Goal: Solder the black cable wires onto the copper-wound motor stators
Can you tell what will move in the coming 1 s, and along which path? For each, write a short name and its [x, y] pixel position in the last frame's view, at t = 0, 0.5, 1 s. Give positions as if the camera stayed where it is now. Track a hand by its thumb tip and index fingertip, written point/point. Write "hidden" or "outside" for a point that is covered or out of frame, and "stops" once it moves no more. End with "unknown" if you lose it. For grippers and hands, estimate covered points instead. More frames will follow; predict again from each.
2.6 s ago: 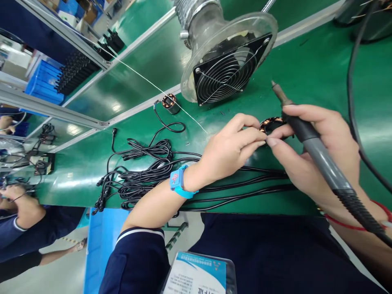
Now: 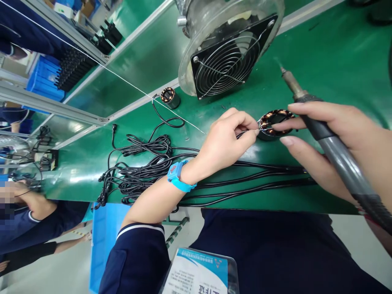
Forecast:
soldering iron: [328, 140] [299, 133] [310, 133]
copper-wound motor stator: [275, 124] [271, 132] [276, 130]
black power cable: [243, 134] [249, 129] [257, 134]
left hand: [256, 131]/[254, 134] [250, 128]/[244, 130] [267, 128]/[261, 143]
right hand: [286, 139]/[288, 103] [264, 140]/[264, 108] [270, 130]/[270, 111]

